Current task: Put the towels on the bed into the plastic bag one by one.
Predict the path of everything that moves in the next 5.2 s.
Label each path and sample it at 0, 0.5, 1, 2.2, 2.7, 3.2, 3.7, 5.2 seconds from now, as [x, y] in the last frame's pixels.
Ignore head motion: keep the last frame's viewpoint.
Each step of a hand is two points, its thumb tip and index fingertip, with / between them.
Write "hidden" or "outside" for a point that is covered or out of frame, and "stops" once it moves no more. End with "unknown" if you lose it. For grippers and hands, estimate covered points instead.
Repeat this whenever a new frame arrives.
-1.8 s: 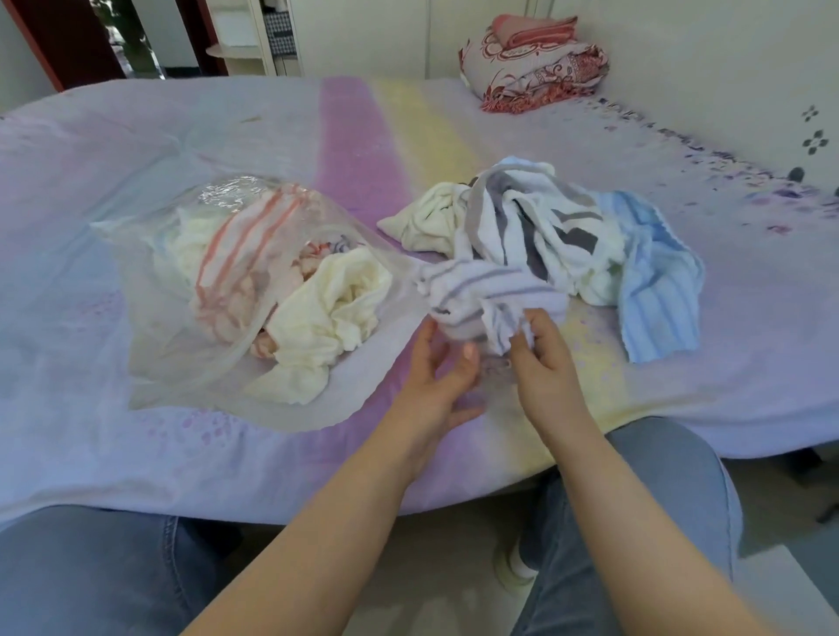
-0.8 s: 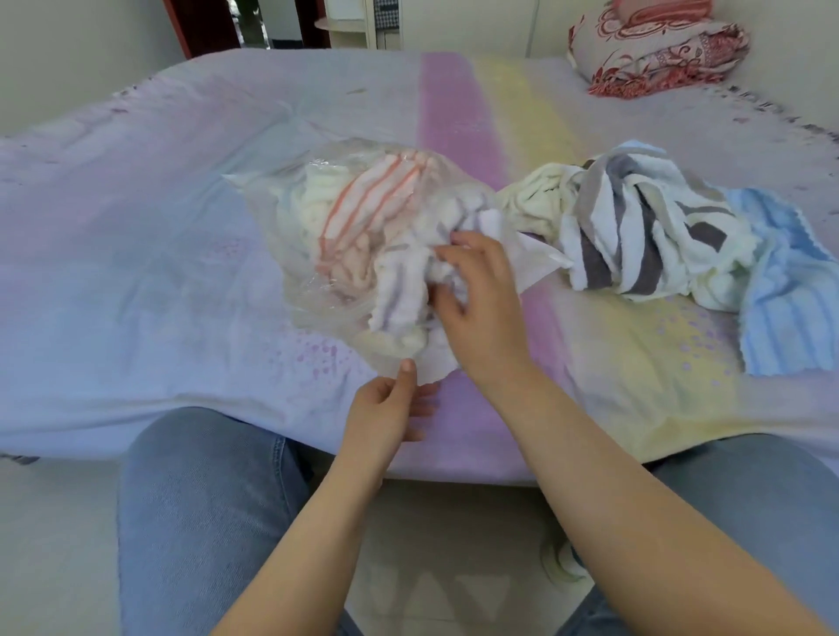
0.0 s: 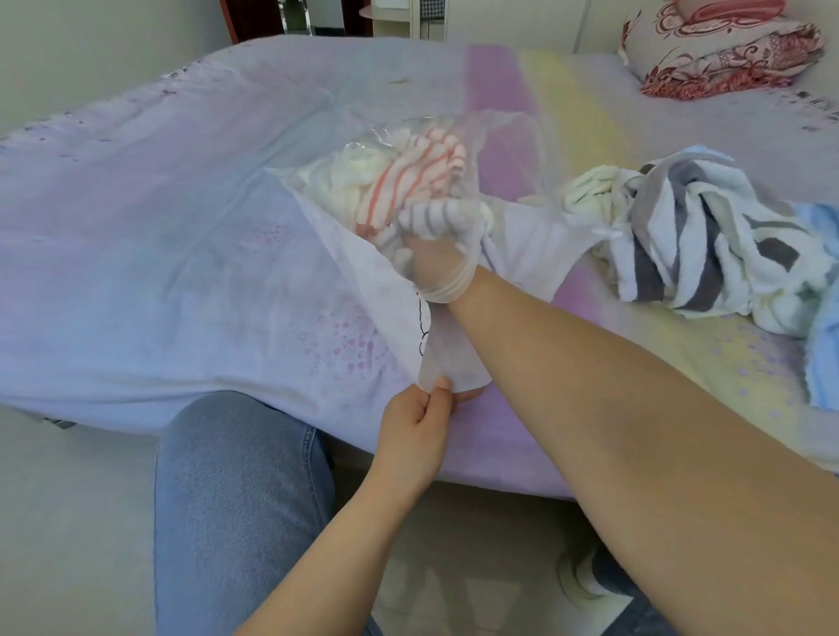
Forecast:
clear plastic bag: [433, 243] [438, 248] [422, 247] [422, 247] [422, 247] [414, 220] [420, 246] [418, 246]
light blue striped towel: [823, 315] [823, 315] outside [683, 427] [578, 383] [499, 327] [452, 306] [389, 285]
cream towel: [791, 304] [791, 304] [791, 304] [731, 332] [714, 331] [678, 385] [579, 351] [546, 366]
left hand: [439, 374]/[475, 394] [473, 359]/[493, 365] [624, 389]/[632, 379] [597, 392]/[589, 399] [520, 356]/[558, 364] [440, 372]/[463, 385] [446, 370]/[477, 379] [434, 337]/[452, 335]

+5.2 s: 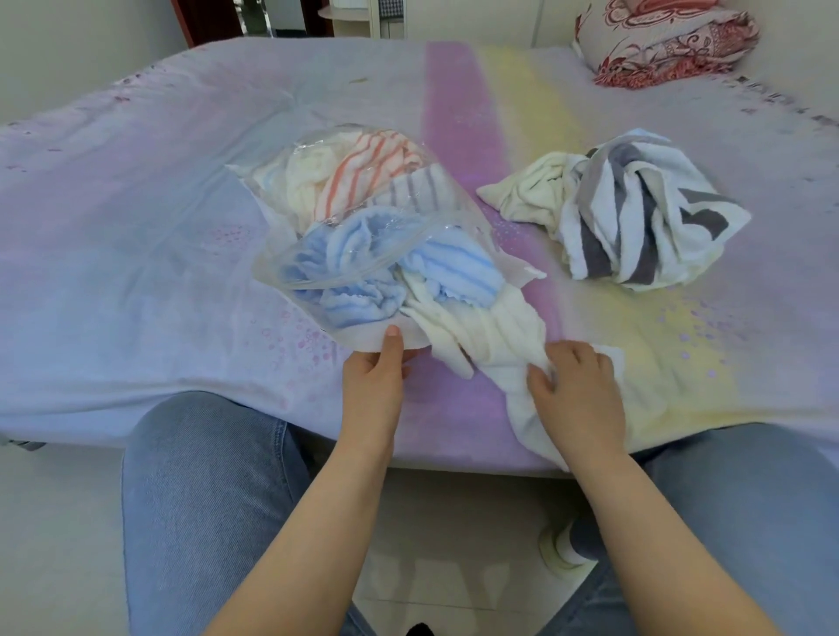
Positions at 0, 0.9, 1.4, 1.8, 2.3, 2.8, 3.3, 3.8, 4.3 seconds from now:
clear plastic bag: [374, 236] [372, 232] [379, 244] [395, 225] [394, 218] [398, 209] [395, 214] [384, 213] [403, 214]
cream towel: [505, 344] [421, 330] [416, 258] [434, 262] [428, 220] [371, 195] [361, 187] [347, 148] [347, 148]
left hand: [392, 322]/[409, 319] [380, 332]/[407, 340] [385, 357]/[416, 411] [357, 302]/[389, 256] [322, 246]/[390, 144] [327, 241]/[377, 137] [328, 239]/[381, 143] [373, 225]/[415, 169] [392, 201]/[427, 162]
right hand: [529, 366]/[543, 348] [412, 347]/[428, 295] [416, 269]/[427, 249] [421, 278]/[442, 262] [379, 283]/[421, 210] [346, 260]/[354, 238] [383, 284]/[368, 220] [485, 226]/[475, 228] [605, 230]/[616, 236]

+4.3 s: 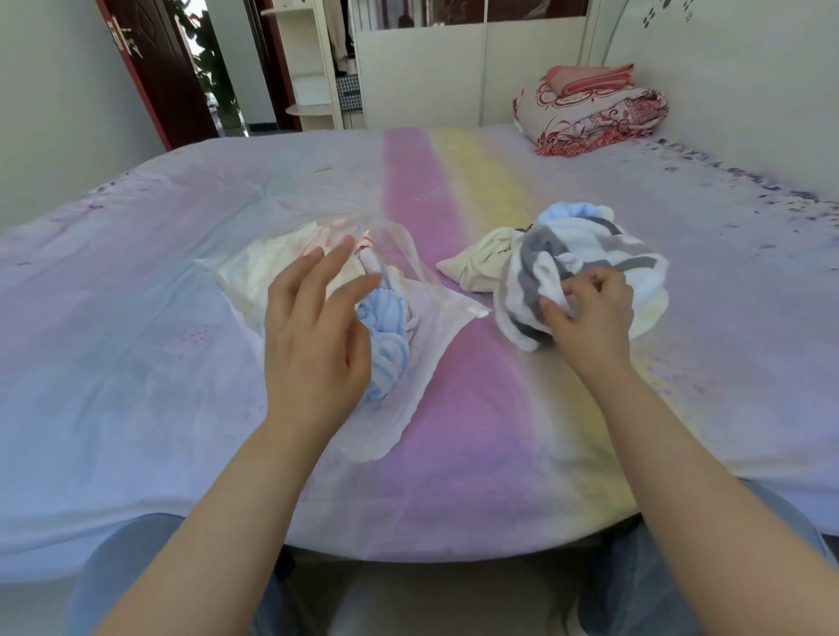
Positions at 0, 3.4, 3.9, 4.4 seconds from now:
white towel with wide gray stripes: [577, 273] hidden [365, 314] [373, 345]
light blue striped towel: [570, 212] hidden [541, 305] [541, 305]

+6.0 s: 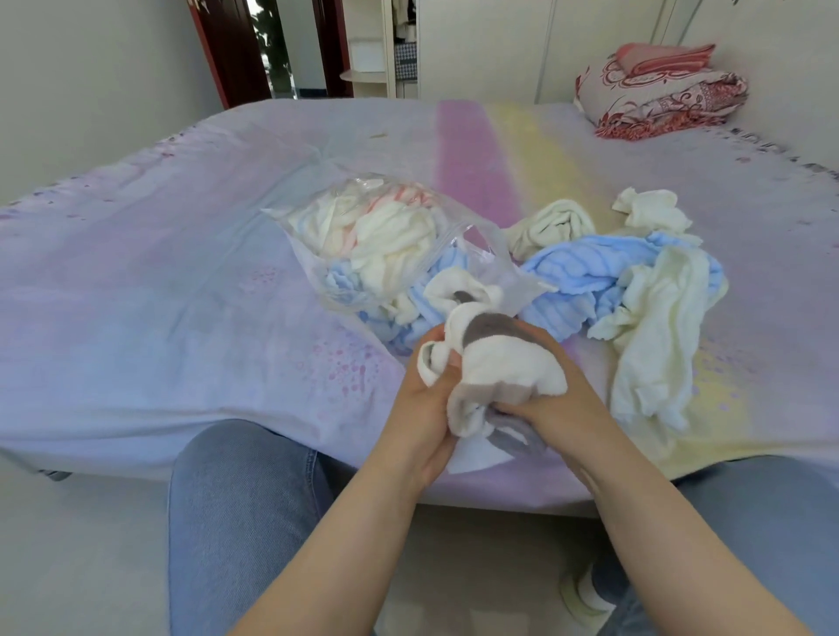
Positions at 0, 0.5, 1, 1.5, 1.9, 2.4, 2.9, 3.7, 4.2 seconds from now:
clear plastic bag: [393, 262] [372, 254] [390, 258] [390, 263] [394, 260] [397, 260] [399, 272] [357, 271] [375, 280]
white towel with wide gray stripes: [488, 367] [430, 278] [386, 271] [357, 238] [364, 223] stops
cream towel: [659, 334] [659, 334] [659, 334] [659, 334] [659, 334] [659, 334] [667, 316] [397, 286] [393, 296]
left hand: [465, 353]/[465, 338] [391, 332]/[379, 375] [394, 332]/[390, 368] [354, 309]/[372, 348] [364, 315]/[372, 365] [369, 305]/[397, 343] [426, 340]/[434, 370] [394, 349]/[400, 369] [394, 345]/[401, 335]
right hand: [478, 399]/[496, 336] [446, 303]/[463, 252] [392, 297]/[378, 250] [394, 254]/[387, 243] [348, 244]/[337, 229] [405, 283]/[379, 270] [623, 364]/[667, 364] [400, 307]/[401, 241] [409, 334]/[395, 332]

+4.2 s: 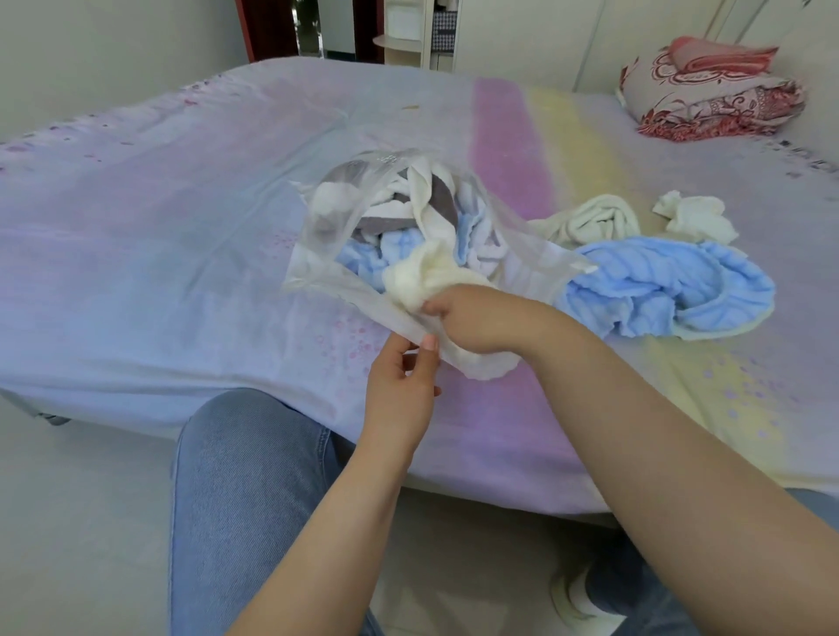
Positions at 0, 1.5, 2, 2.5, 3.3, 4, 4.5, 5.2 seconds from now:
clear plastic bag: [419, 260] [428, 260] [439, 264] [403, 257] [442, 274] [433, 262] [453, 258] [450, 259]
cream towel: [430, 279] [460, 299] [460, 299] hidden hidden hidden hidden hidden
light blue striped towel: [662, 288] [642, 323] [598, 348] [470, 291] [431, 267] [450, 274] stops
cream towel: hidden [802, 277] [802, 277] [802, 277] [802, 277] [802, 277] [802, 277] [634, 344]
left hand: [430, 332]/[439, 323] [443, 343]/[441, 336] [453, 352]/[463, 345] [449, 361]/[450, 342] [456, 369]/[470, 345] [450, 346]/[454, 322] [473, 346]/[483, 326] [462, 355]/[470, 336]
right hand: [444, 322]/[426, 317] [624, 289]/[624, 290] [603, 336]/[603, 345] [535, 275]/[531, 230] [435, 306]/[416, 299] [501, 284]/[486, 267] [628, 332]/[626, 322] [638, 300]/[646, 273]

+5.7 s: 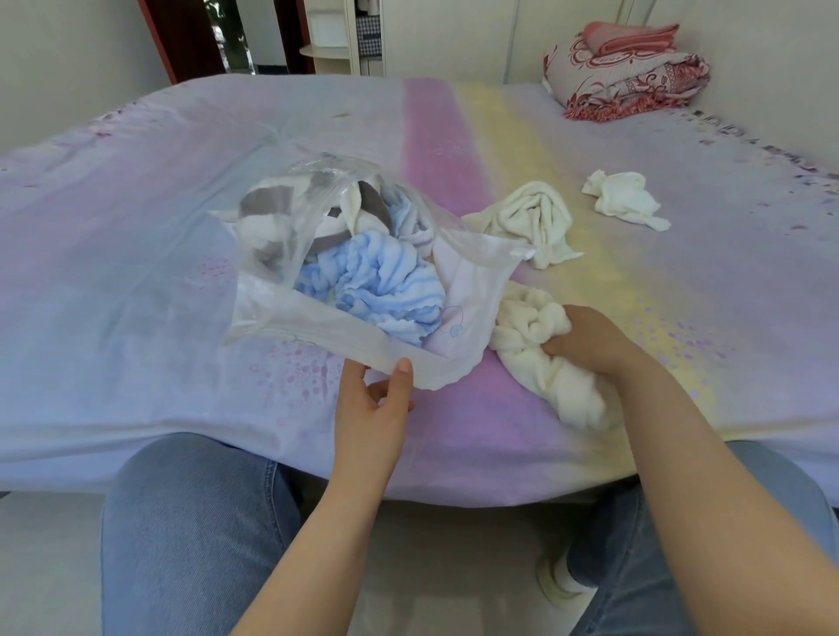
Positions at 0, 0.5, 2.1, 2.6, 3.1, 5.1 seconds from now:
clear plastic bag: [367, 271] [338, 276] [359, 269] [385, 252] [388, 258] [365, 269]
cream towel: [544, 351] [520, 325] [346, 248] [367, 244] stops
off-white towel: [528, 222] [528, 222] [528, 222] [528, 222] [534, 213] [380, 310]
left hand: [407, 358]/[385, 332] [380, 360]/[399, 387] [363, 353]/[386, 352] [419, 301]/[423, 304] [424, 302]/[418, 300] [395, 398]/[407, 398]
right hand: [537, 338]/[538, 338] [505, 301]/[482, 308] [343, 326]/[334, 259] [549, 281]/[547, 267] [528, 265]/[524, 264] [344, 330]/[353, 270]

